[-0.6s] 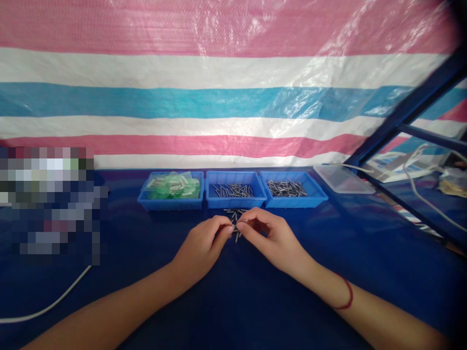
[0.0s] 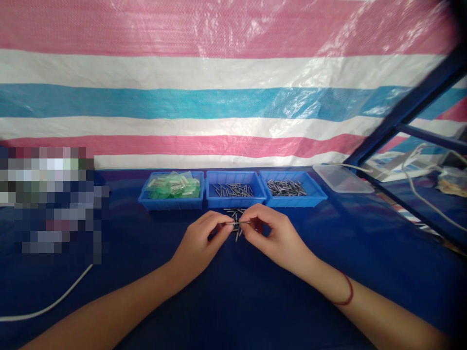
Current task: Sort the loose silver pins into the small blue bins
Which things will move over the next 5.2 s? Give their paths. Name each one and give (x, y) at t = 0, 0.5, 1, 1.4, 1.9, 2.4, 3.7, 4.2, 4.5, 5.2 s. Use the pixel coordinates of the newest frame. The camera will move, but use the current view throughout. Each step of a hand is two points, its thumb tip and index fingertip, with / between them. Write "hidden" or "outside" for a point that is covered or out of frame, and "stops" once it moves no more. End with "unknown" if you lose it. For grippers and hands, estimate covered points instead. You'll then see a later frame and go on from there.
silver pin: (236, 223) (262, 187) hidden hidden hidden hidden hidden hidden hidden hidden
left hand: (230, 228)/(234, 228) (228, 235)/(228, 225) (225, 228)/(224, 231) (227, 227)/(226, 231) (229, 227)/(230, 227) (229, 227)/(231, 228) (232, 238)/(236, 239) (226, 225)/(228, 215) (229, 228)/(231, 220) (228, 225)/(229, 227)
right hand: (245, 227)/(242, 229) (271, 194)/(266, 195) (283, 187)/(276, 184) (237, 235)/(235, 239) (238, 231)/(236, 241) (238, 230)/(233, 234) (281, 184)/(277, 177) (239, 222)/(238, 220) (241, 221)/(240, 221) (239, 227)/(236, 228)

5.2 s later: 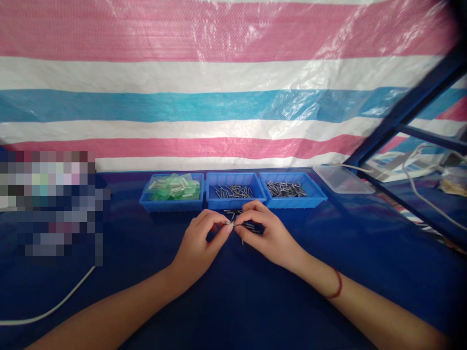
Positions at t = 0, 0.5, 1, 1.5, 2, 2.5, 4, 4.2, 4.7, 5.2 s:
silver pin: hidden hidden (239, 236) (232, 219) (236, 222) (233, 220) hidden hidden hidden hidden
left hand: (228, 226)/(228, 228) (243, 251)/(253, 242) (232, 239)/(236, 237) (226, 224)/(227, 213) (234, 230)/(235, 231) (230, 228)/(231, 224) (231, 232)/(236, 225) (230, 229)/(232, 225) (229, 228)/(233, 228) (234, 235)/(234, 236)
right hand: (238, 229)/(235, 229) (287, 185)/(289, 184) (257, 206)/(256, 209) (238, 223)/(240, 224) (240, 223)/(241, 227) (241, 223)/(240, 228) (239, 231)/(233, 233) (238, 231)/(234, 236) (242, 228)/(240, 230) (239, 226)/(241, 229)

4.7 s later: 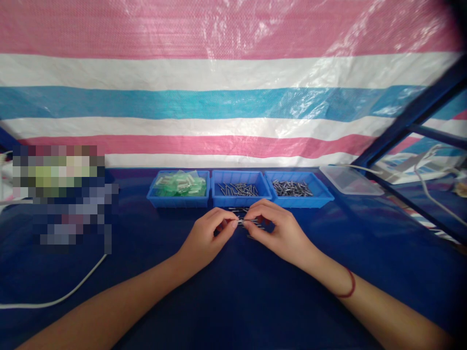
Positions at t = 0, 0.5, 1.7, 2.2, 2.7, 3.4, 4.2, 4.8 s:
silver pin: hidden hidden hidden (240, 225) (239, 227) (237, 222) (238, 220) (287, 183)
left hand: (235, 224)/(239, 225) (240, 231)/(239, 232) (235, 225)/(237, 220) (234, 229)/(236, 228) (233, 228)/(241, 219) (235, 222)/(234, 222) (235, 223)/(235, 222) (238, 241)/(240, 229)
right hand: (248, 224)/(246, 226) (245, 222)/(247, 225) (246, 224)/(242, 226) (287, 187)/(287, 183) (243, 230)/(239, 233) (239, 228)/(239, 240) (245, 224)/(242, 225) (291, 184)/(290, 189)

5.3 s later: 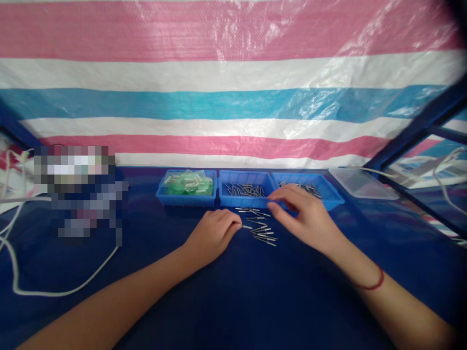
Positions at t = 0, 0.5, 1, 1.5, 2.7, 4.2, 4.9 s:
pile of loose silver pins: (258, 226) (258, 226) (258, 226) (258, 226) (260, 226) (254, 229) (245, 226)
left hand: (240, 226)/(240, 229) (239, 223)/(242, 217) (241, 221)/(241, 223) (242, 223)/(242, 226) (257, 260)/(267, 241) (248, 245)/(252, 226) (238, 222)/(244, 223)
right hand: (272, 206)/(267, 203) (247, 230)/(244, 237) (246, 230)/(242, 234) (247, 230)/(242, 233) (307, 178)/(306, 178) (264, 239)/(250, 227) (252, 231)/(248, 234)

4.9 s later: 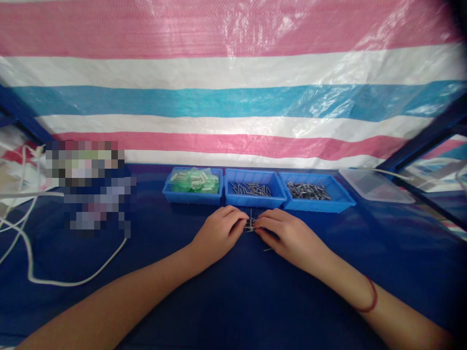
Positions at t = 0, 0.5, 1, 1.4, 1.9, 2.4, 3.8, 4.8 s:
right hand: (258, 230)/(254, 233) (255, 227)/(248, 221) (253, 226)/(252, 227) (254, 226)/(251, 225) (259, 223)/(254, 226) (263, 219)/(263, 221) (259, 223)/(255, 232) (260, 224)/(256, 223)

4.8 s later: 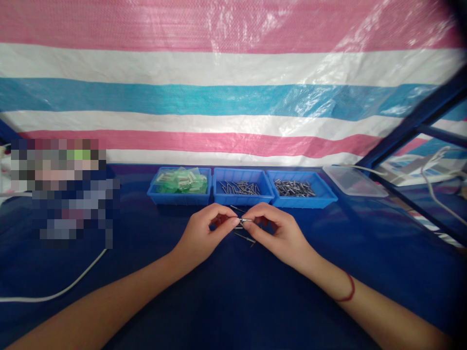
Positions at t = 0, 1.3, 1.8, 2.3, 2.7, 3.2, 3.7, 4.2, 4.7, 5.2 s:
silver pin: hidden (239, 226) (236, 227) (239, 223) (239, 220) (240, 221) (239, 219) (248, 208) hidden hidden
left hand: (236, 221)/(237, 221) (232, 225)/(230, 227) (233, 226)/(229, 228) (235, 225)/(239, 218) (234, 220)/(236, 216) (236, 222)/(240, 222) (235, 222)/(240, 219) (235, 222)/(236, 206) (242, 238)/(244, 236) (239, 235)/(241, 231)
right hand: (247, 224)/(244, 224) (273, 197)/(269, 200) (241, 232)/(238, 230) (244, 225)/(241, 227) (242, 224)/(239, 228) (242, 227)/(238, 233) (246, 224)/(244, 224) (261, 213)/(259, 212) (277, 189)/(278, 185) (252, 217)/(247, 214)

